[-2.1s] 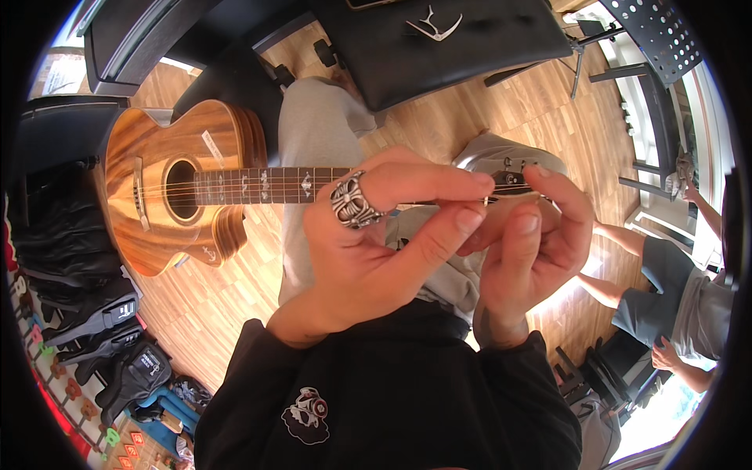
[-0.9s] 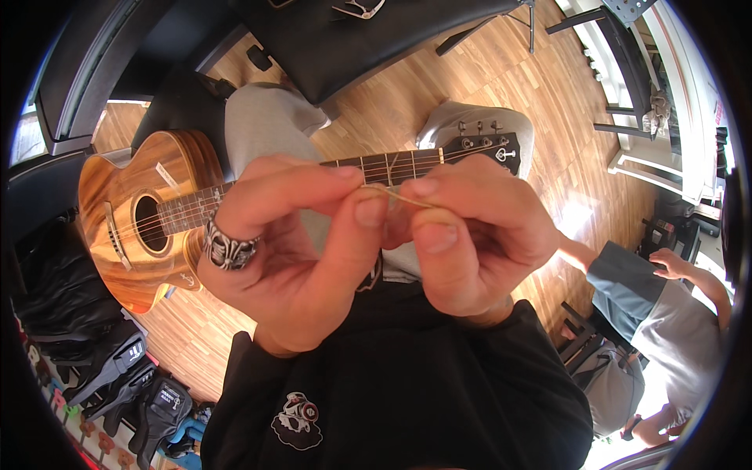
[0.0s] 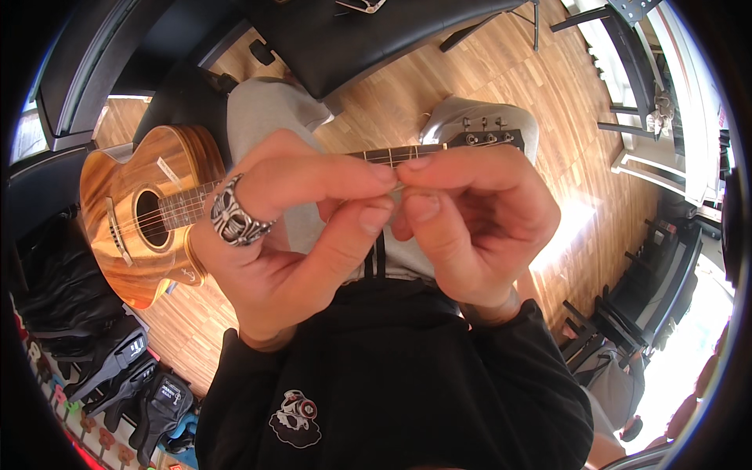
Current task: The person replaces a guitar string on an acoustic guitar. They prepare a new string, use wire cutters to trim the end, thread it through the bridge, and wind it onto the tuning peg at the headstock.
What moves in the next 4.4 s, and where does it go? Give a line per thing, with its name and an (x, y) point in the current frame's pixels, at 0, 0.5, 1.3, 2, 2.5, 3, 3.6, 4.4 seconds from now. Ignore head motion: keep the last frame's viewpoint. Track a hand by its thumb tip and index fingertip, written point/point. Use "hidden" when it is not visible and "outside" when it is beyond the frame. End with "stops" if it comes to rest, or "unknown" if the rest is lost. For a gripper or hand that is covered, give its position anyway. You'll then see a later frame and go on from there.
thin bronze guitar string: (397, 188) (384, 187) (381, 214) (384, 228) (362, 180) (375, 184) (396, 217) (402, 210)
left hand: (365, 205)/(361, 176) (360, 218)/(333, 190) (357, 229)/(329, 200) (344, 258)/(339, 222) (297, 183)/(321, 172) (320, 205)/(346, 164) (371, 234)/(352, 196) (376, 213)/(368, 176)
right hand: (411, 196)/(413, 162) (406, 198)/(428, 168) (390, 235)/(410, 186) (405, 222)/(404, 184) (417, 168)/(401, 153) (411, 192)/(397, 167) (410, 242)/(429, 200) (412, 227)/(441, 180)

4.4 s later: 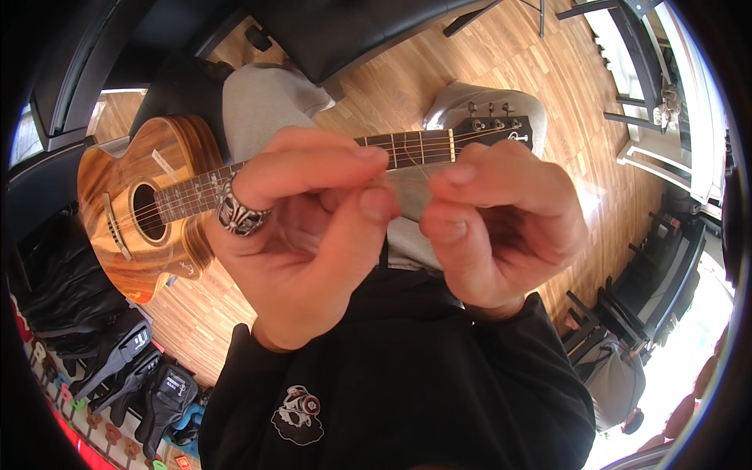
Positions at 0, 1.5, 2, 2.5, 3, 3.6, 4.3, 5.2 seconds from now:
thin bronze guitar string: (405, 204) (396, 173) (385, 170) (403, 178) (388, 179) (373, 178) (403, 157) (383, 204)
left hand: (376, 207)/(366, 165) (365, 185)/(354, 155) (376, 179)/(351, 161) (354, 203)/(346, 157) (336, 192)/(338, 155) (332, 215)/(324, 172) (357, 194)/(347, 170) (374, 221)/(360, 189)
right hand: (416, 223)/(451, 170) (416, 168)/(434, 155) (417, 157)/(417, 158) (446, 175)/(453, 138) (421, 177)/(412, 157) (403, 177)/(406, 162) (445, 149)/(456, 129) (385, 202)/(392, 177)

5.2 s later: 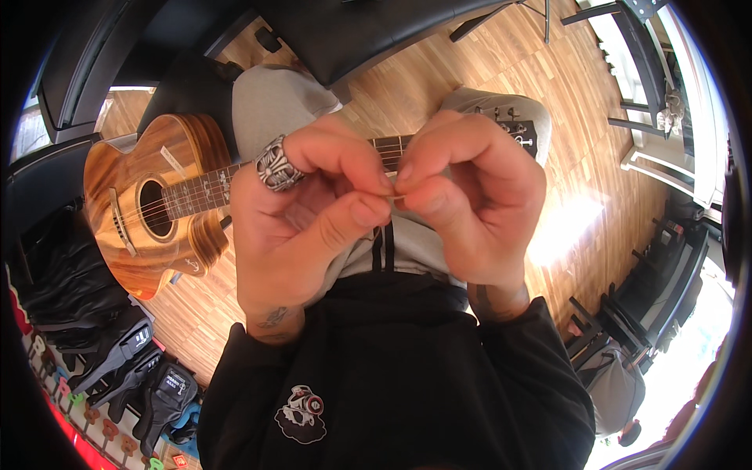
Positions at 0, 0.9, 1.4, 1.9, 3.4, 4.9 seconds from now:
thin bronze guitar string: (395, 197) (394, 183) (401, 172) (381, 170) (369, 240) (319, 178)
left hand: (386, 213)/(373, 183) (377, 190)/(375, 157) (375, 180)/(358, 162) (352, 175)/(346, 164) (359, 248)/(354, 237) (311, 244)/(301, 237)
right hand: (397, 196)/(404, 172) (401, 195)/(426, 160) (392, 190)/(431, 162) (371, 177)/(382, 160) (363, 236)/(369, 207) (361, 236)/(360, 204)

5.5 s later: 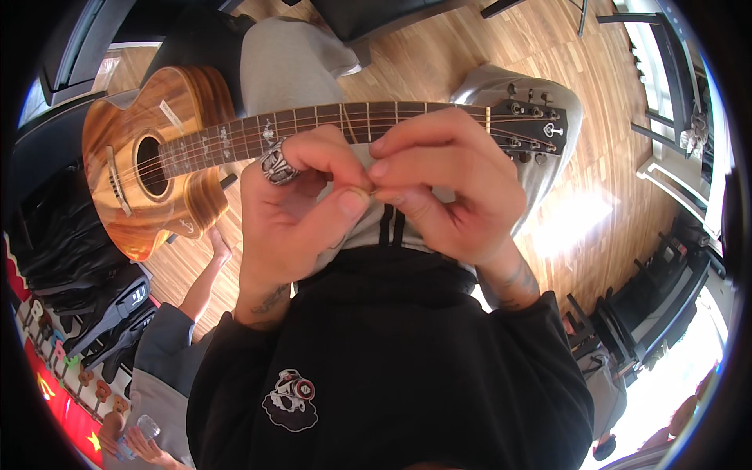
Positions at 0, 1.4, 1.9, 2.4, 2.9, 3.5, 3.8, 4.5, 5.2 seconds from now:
thin bronze guitar string: (370, 192) (399, 256) (401, 250) (396, 207) (388, 199) (401, 151) (416, 155) (418, 218) (421, 188)
left hand: (360, 197)/(354, 186) (391, 322)/(384, 318) (392, 317)/(383, 311) (353, 259)/(344, 251) (372, 201)/(369, 192) (389, 153)/(384, 140) (389, 159)/(399, 156) (422, 219)/(404, 207) (399, 187)/(403, 166)
right hand: (369, 194)/(376, 159) (327, 141)/(321, 150) (338, 147)/(325, 155) (409, 178)/(385, 187) (381, 185)/(393, 163) (395, 159)/(414, 146) (413, 160)/(428, 149) (401, 226)/(428, 203) (413, 176)/(435, 167)

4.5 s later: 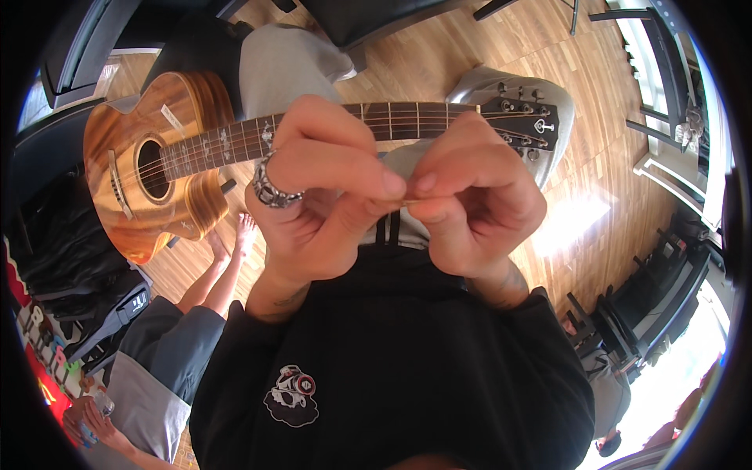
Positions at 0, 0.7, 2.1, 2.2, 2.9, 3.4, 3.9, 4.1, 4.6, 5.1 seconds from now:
wooden acoustic guitar: (177, 160) (177, 160) (177, 160) (177, 160) (177, 160) (177, 160) (177, 160) (177, 160) (207, 112) (224, 76)
thin bronze guitar string: (405, 202) (409, 177) (418, 128) (422, 124) (475, 109) (453, 85) (457, 113) (438, 113) (313, 64) (183, 46)
left hand: (410, 204)/(391, 190) (388, 176)/(391, 156) (405, 136)/(406, 126) (412, 130)/(410, 123) (482, 110)/(463, 95) (432, 86)/(430, 77) (439, 109)/(434, 94) (429, 101)/(415, 88) (382, 204)/(379, 193) (252, 255)/(252, 255)
right hand: (390, 211)/(414, 188) (402, 167)/(422, 157) (432, 146)/(440, 131) (442, 140)/(451, 124) (495, 133)/(495, 118) (469, 150)/(479, 104) (490, 130)/(481, 111) (460, 118)/(465, 78) (460, 47)/(443, 13) outside

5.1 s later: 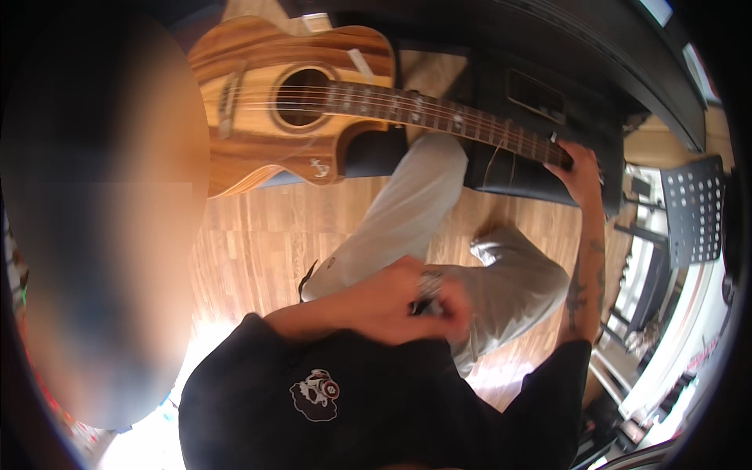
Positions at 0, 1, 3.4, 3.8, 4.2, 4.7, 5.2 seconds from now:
wooden acoustic guitar: (350, 99) (365, 71) (365, 71) (365, 71) (365, 71) hidden hidden
thin bronze guitar string: (489, 176) hidden outside (137, 418) (152, 420) (112, 427) (128, 443)
left hand: (455, 330)/(449, 328) (104, 417)/(99, 408) outside (140, 433)/(139, 429) (155, 427)/(156, 423) (112, 428)/(113, 428) (129, 446)/(130, 446)
right hand: (553, 168)/(561, 144) (419, 170)/(430, 135) (620, 178)/(591, 156) (71, 142)/(99, 131) (90, 252)/(94, 246) (108, 424)/(114, 425) (126, 441)/(129, 442)

